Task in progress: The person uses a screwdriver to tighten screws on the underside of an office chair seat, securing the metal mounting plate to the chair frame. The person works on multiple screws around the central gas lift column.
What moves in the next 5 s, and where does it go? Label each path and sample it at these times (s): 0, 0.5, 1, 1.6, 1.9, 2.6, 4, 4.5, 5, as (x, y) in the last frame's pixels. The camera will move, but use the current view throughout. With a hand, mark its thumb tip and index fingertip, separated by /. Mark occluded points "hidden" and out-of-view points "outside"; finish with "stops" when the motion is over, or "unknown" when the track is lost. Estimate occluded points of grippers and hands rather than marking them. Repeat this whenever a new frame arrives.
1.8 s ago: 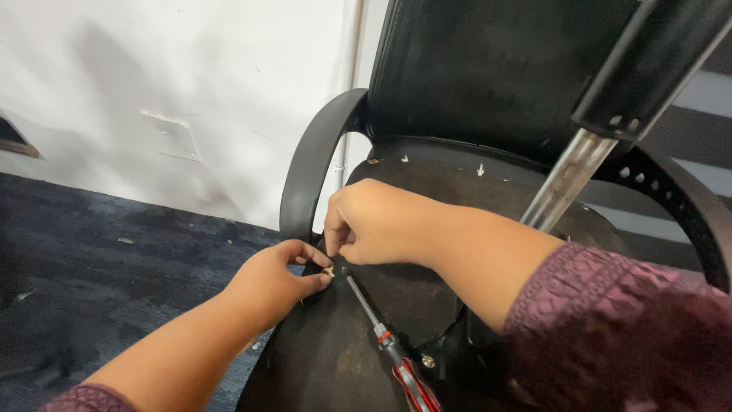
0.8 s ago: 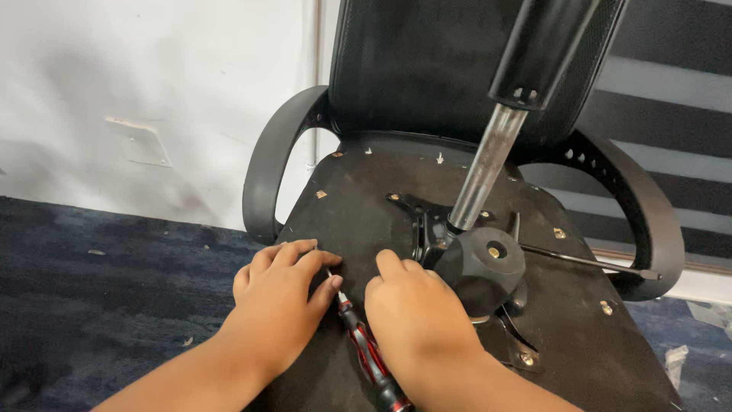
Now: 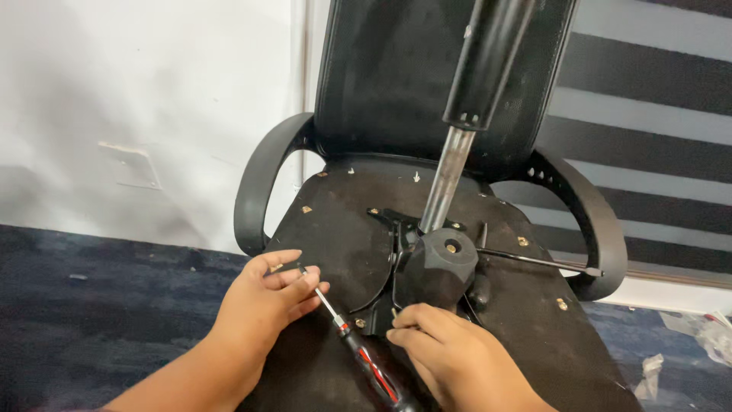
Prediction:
red and black screwdriver: (357, 347) (311, 351) (309, 355) (311, 356) (323, 361) (415, 290) (450, 268) (460, 238) (449, 237)
long metal bolt: (396, 312) (410, 326) (398, 348) stops
left hand: (309, 271)/(298, 258) (252, 269)/(264, 257) (251, 270)/(265, 258) (254, 269)/(266, 259) (262, 269)/(274, 265) (321, 299)/(319, 284) (348, 350)/(368, 310) (362, 327)/(357, 302) (346, 328)/(331, 311)
right hand: (409, 352)/(397, 338) (421, 354)/(420, 341) (417, 373)/(414, 365) (428, 360)/(419, 349) (401, 381)/(386, 349) (439, 315)/(443, 271) (469, 246)/(473, 231) (491, 189)/(495, 194) (483, 189)/(481, 202)

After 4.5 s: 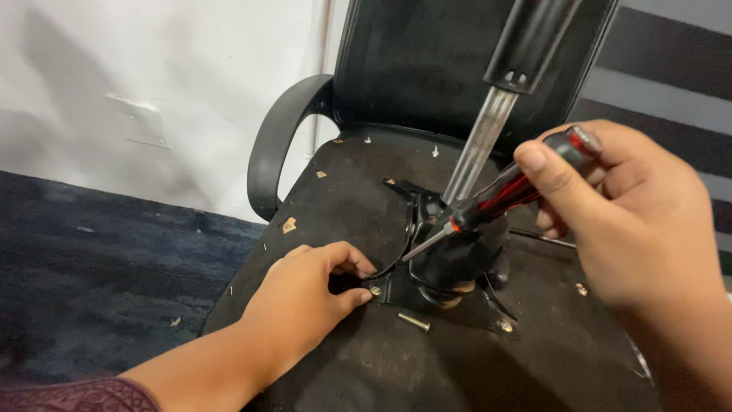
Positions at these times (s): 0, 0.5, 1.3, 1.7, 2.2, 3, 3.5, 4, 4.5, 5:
red and black screwdriver: (494, 201) (483, 203) (465, 218) (459, 221) (457, 222) (424, 215) (407, 196) (410, 193) stops
left hand: (372, 295)/(369, 270) (355, 296)/(340, 278) (332, 285)/(318, 272) (332, 284)/(319, 272) (332, 283)/(319, 272) (337, 292)/(339, 278) (371, 296)/(370, 291) (383, 300)/(373, 297) (381, 297)/(374, 285) (386, 299)/(379, 284)
right hand: (532, 154)/(532, 163) (521, 156)/(515, 172) (500, 173)/(492, 188) (489, 180)/(486, 193) (481, 185)/(480, 198) (445, 180)/(460, 141) (408, 215)/(437, 119) (407, 196)/(420, 127) (414, 198)/(436, 128) (422, 194)/(447, 112)

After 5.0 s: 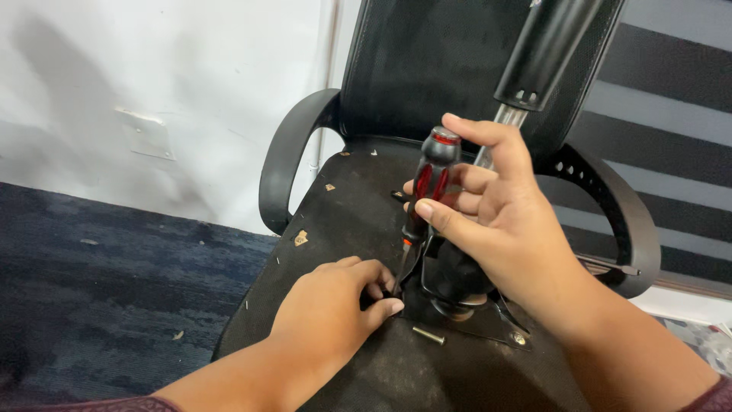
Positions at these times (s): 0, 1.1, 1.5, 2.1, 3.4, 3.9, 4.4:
red and black screwdriver: (422, 205) (402, 218) (408, 221) (424, 222) (443, 238) (439, 243) (437, 244)
left hand: (393, 308)/(385, 293) (390, 308)/(381, 297) (390, 309)/(380, 298) (389, 310)/(379, 300) (439, 182)/(468, 146) (453, 201)/(473, 169) (458, 209)/(469, 180)
right hand: (430, 206)/(452, 128) (419, 176)/(412, 144) (423, 168)/(422, 141) (458, 175)/(461, 138) (483, 197)/(487, 173) (488, 198)/(490, 182) (482, 200)/(477, 174)

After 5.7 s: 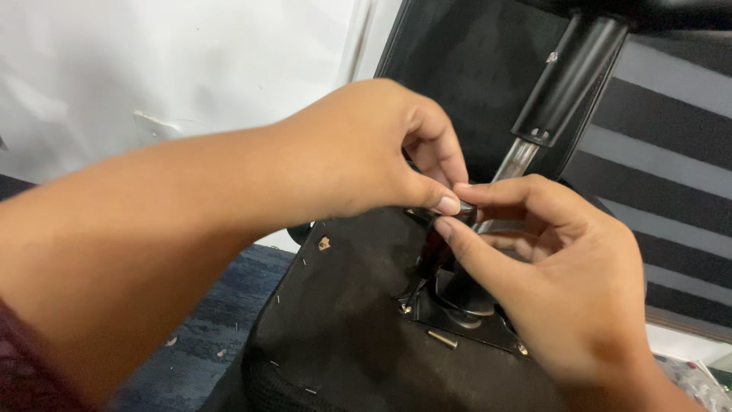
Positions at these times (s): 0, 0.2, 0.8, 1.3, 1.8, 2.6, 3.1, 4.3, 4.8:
red and black screwdriver: (435, 251) (435, 251) (437, 250) (436, 246) (433, 251) (440, 248) (434, 245) (416, 236) (417, 238)
cross-head metal screw: (406, 309) (409, 310) (404, 312) (403, 309) (402, 309) (400, 308) (390, 312) stops
left hand: (457, 210)/(453, 189) (442, 193)/(456, 192) (428, 210)/(458, 194) (416, 208)/(460, 195) (406, 217)/(451, 192) (399, 229)/(445, 199) (398, 222)/(447, 187) (371, 213)/(432, 164) (380, 218)/(434, 167)
right hand: (449, 232)/(454, 197) (449, 231)/(453, 198) (464, 225)/(465, 196) (463, 217)/(463, 187) (456, 221)/(457, 193) (472, 217)/(472, 191) (468, 200)/(467, 173) (437, 186)/(438, 169) (437, 192)/(432, 173)

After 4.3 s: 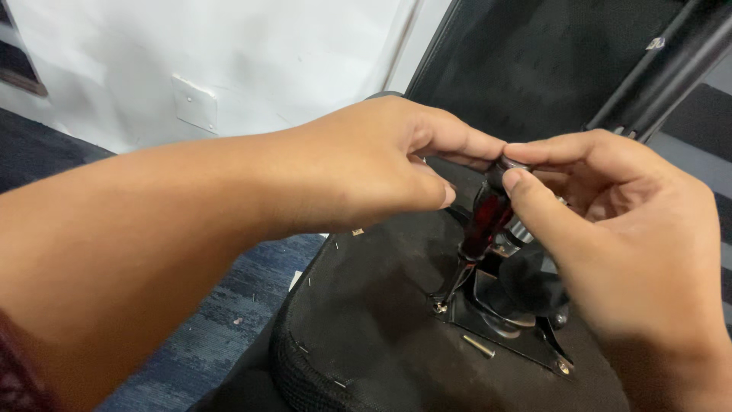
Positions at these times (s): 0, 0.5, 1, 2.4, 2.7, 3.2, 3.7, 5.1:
red and black screwdriver: (482, 230) (483, 232) (499, 238) (524, 252) (519, 247) (520, 251) (495, 250) (483, 233)
cross-head metal screw: (440, 307) (440, 306) (445, 306) (452, 312) stops
left hand: (438, 198)/(511, 153) (445, 206)/(510, 157) (456, 220)/(526, 180) (478, 266)/(543, 216) (470, 266)/(520, 219) (492, 268)/(546, 213) (521, 217)/(542, 183) (511, 196)/(541, 166)
right hand: (514, 178)/(516, 159) (518, 184)/(514, 162) (532, 181)/(548, 163) (585, 207)/(572, 182) (568, 213)/(575, 186) (572, 211)/(581, 194) (556, 218)/(542, 184) (488, 245)/(484, 196)

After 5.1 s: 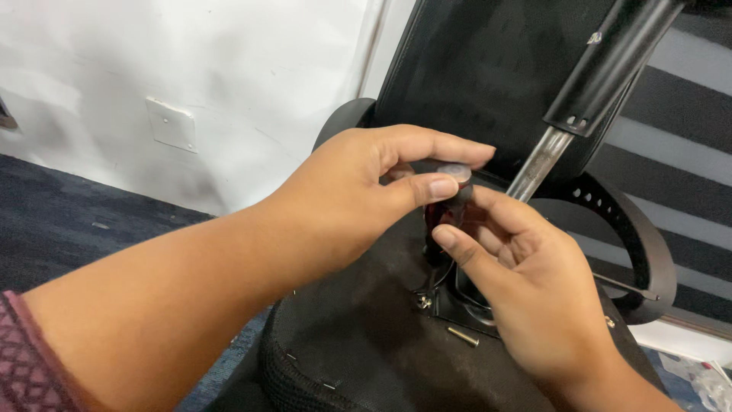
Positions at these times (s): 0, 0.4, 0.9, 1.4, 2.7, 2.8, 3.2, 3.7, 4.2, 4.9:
red and black screwdriver: (441, 225) (434, 224) (437, 216) (425, 219) (413, 206) (415, 206) (414, 211) (420, 212) (419, 208) (417, 205)
left hand: (459, 189)/(486, 158) (460, 188)/(456, 160) (452, 184)/(459, 156) (428, 188)/(448, 164) (402, 157)/(419, 130) (403, 160)/(418, 133) (406, 162)/(418, 137) (413, 162)/(421, 137) (415, 148)/(423, 135) (415, 140)/(424, 138)
right hand: (449, 237)/(443, 191) (446, 234)/(446, 201) (446, 229)/(451, 186) (437, 237)/(437, 197) (411, 218)/(409, 176) (416, 219)/(414, 178) (437, 218)/(436, 190) (429, 235)/(428, 220) (425, 225)/(424, 211) (419, 220)/(424, 221)

